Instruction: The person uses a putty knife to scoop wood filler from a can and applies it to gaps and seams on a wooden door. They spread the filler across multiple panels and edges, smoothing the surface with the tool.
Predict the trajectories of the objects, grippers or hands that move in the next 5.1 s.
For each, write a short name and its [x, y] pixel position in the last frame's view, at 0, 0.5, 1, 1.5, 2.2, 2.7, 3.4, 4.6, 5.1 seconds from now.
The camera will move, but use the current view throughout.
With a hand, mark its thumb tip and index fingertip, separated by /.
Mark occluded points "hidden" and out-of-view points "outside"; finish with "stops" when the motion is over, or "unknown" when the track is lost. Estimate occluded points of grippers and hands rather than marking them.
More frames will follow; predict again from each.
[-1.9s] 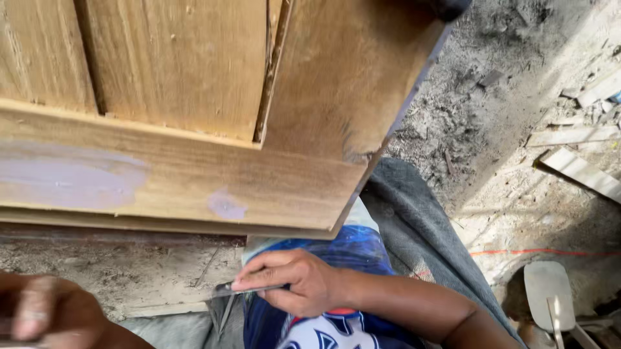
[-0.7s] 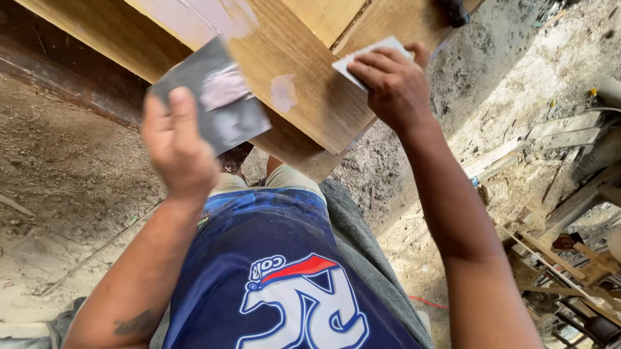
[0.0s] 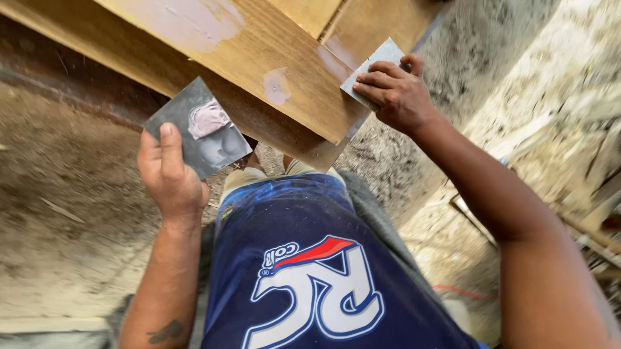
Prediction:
square metal scraper plate for carrying pink filler: [198, 129] [203, 136] [188, 149] [171, 160] [254, 147] [299, 133] [196, 124] [228, 108] [255, 144]
flat metal putty spreader: [376, 74] [384, 81] [350, 116] [340, 128] [309, 162] [338, 196] [394, 98] [332, 81] [340, 76]
left hand: [164, 128]/[177, 113] [168, 128]/[183, 112] [152, 137]/[167, 119] [131, 156]/[149, 136] [207, 146]/[223, 118] [271, 119]/[292, 101] [165, 120]/[180, 105] [197, 117]/[207, 93] [231, 174]/[217, 150]
right hand: [363, 95]/[359, 88] [404, 89]/[384, 82] [361, 130]/[350, 111] [325, 57]/[331, 57] [321, 195]/[312, 179] [345, 191]/[326, 174] [401, 91]/[400, 89] [356, 105]/[336, 49] [365, 67]/[339, 80]

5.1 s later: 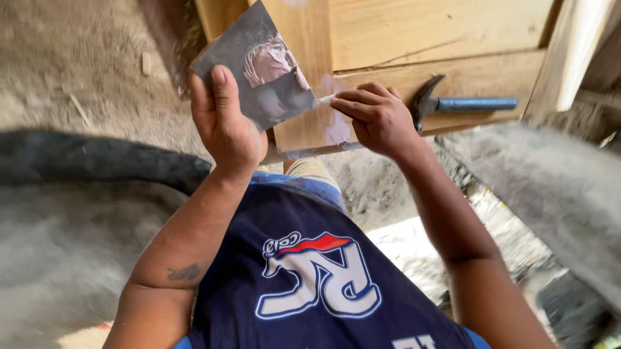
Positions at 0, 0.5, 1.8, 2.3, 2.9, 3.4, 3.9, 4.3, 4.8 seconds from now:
square metal scraper plate for carrying pink filler: [254, 68] [177, 208] [376, 339] [362, 325] [375, 291] [375, 313] [356, 308] [381, 328] [382, 321]
flat metal putty spreader: [335, 101] [331, 93] [330, 94] [309, 105] [380, 191] [401, 261] [334, 119] [323, 108] [332, 89]
left hand: [213, 66]/[218, 40] [151, 234]/[154, 212] outside [365, 346]/[350, 335] [370, 309]/[352, 299] [371, 329]/[358, 315] [349, 333]/[346, 318] [384, 347]/[375, 340] [386, 335]/[378, 329]
right hand: [353, 111]/[332, 102] [349, 119]/[329, 121] [357, 79]/[356, 103] [328, 104]/[314, 120] [403, 179]/[400, 194] [408, 255]/[404, 264] [363, 98]/[362, 129] [345, 91]/[347, 115] [355, 66]/[354, 93]

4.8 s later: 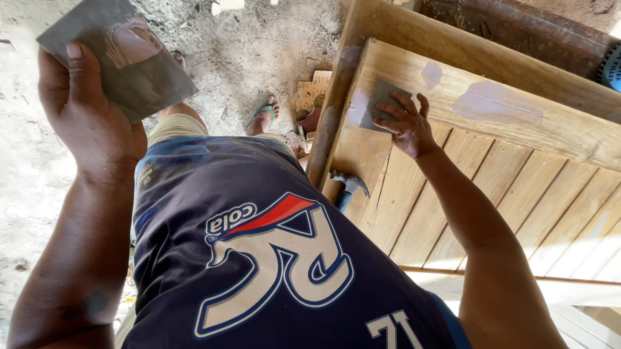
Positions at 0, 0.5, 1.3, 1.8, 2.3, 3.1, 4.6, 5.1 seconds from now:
square metal scraper plate for carrying pink filler: [116, 58] [167, 45] [444, 17] outside [463, 49] [466, 27] outside outside
flat metal putty spreader: [385, 107] [379, 99] [432, 98] [527, 14] [292, 104] [326, 71] [338, 84] [311, 95]
left hand: [77, 54]/[94, 42] [124, 26]/[144, 17] outside outside [502, 35]/[491, 54] [506, 26]/[491, 43] outside/[490, 6] outside/[497, 2]
right hand: [393, 130]/[376, 125] [381, 127]/[366, 119] [414, 122]/[439, 95] outside [288, 112]/[302, 116] [328, 78]/[326, 84] [330, 104]/[332, 100] [305, 110]/[303, 106]

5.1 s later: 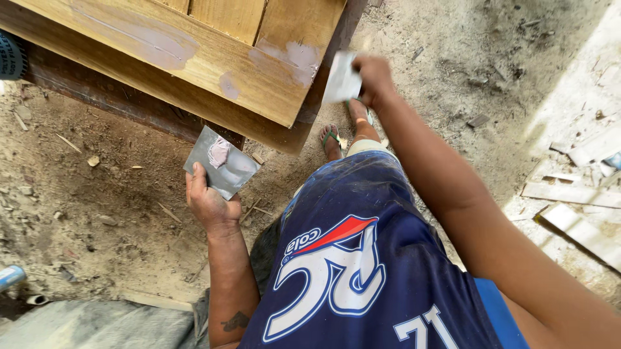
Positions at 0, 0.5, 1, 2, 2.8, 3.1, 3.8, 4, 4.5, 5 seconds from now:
square metal scraper plate for carrying pink filler: [221, 163] [226, 174] [220, 195] outside outside outside outside outside outside outside
flat metal putty spreader: [343, 78] [366, 36] [273, 88] outside outside outside outside outside outside outside
left hand: [195, 165]/[200, 149] [201, 179]/[206, 167] [196, 208]/[200, 195] outside/[328, 6] outside outside outside outside outside outside
right hand: [353, 62]/[354, 67] [364, 26]/[360, 25] [264, 80]/[262, 68] outside outside outside outside outside outside outside

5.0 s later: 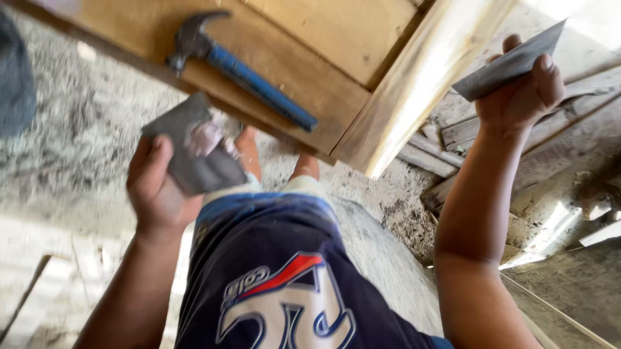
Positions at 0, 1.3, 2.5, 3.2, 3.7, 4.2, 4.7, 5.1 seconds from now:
square metal scraper plate for carrying pink filler: [196, 145] [205, 196] [155, 243] [149, 220] [146, 214] [169, 220] [182, 227] [143, 186]
flat metal putty spreader: [510, 62] [351, 136] [368, 122] [389, 72] [330, 155] [342, 137] [374, 88] [320, 164]
left hand: [161, 142]/[182, 120] [160, 215]/[177, 205] [118, 261]/[135, 245] [110, 251]/[114, 218] [103, 244]/[111, 209] [135, 251]/[142, 214] [140, 254]/[153, 218] [102, 199]/[114, 171]
right hand: [538, 54]/[524, 30] [339, 146]/[338, 144] [359, 134]/[358, 135] [392, 82]/[371, 76] [341, 165]/[326, 152] [339, 150]/[329, 148] [380, 97]/[373, 84] [322, 178]/[315, 163]

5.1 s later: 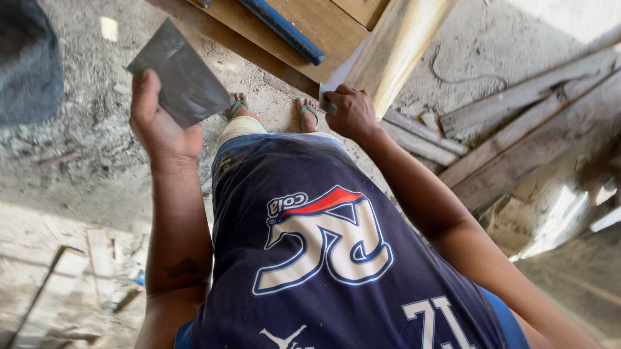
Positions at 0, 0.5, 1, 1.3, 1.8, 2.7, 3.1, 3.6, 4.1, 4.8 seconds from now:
square metal scraper plate for carrying pink filler: [180, 75] [306, 45] [282, 92] [297, 100] [318, 149] [372, 104] [253, 89] [178, 157] [148, 122] [163, 132]
flat metal putty spreader: [328, 99] [358, 113] [405, 122] [355, 116] [370, 146] [383, 141] [367, 71] [343, 54] [372, 44] [374, 72]
left hand: [147, 75]/[157, 57] [281, 35]/[298, 13] [264, 67]/[280, 53] [272, 67]/[293, 59] [304, 123]/[324, 113] [362, 105]/[388, 66] [225, 98]/[223, 64] [153, 160]/[162, 156] [123, 120]/[139, 133] [141, 135]/[156, 144]
right hand: [331, 113]/[324, 99] [342, 124]/[353, 98] [428, 124]/[415, 126] [390, 60]/[358, 40] [415, 122]/[385, 92] [374, 131]/[375, 135] [371, 73]/[367, 74] [339, 76]/[339, 60] [381, 45]/[369, 43] [368, 80]/[355, 76]

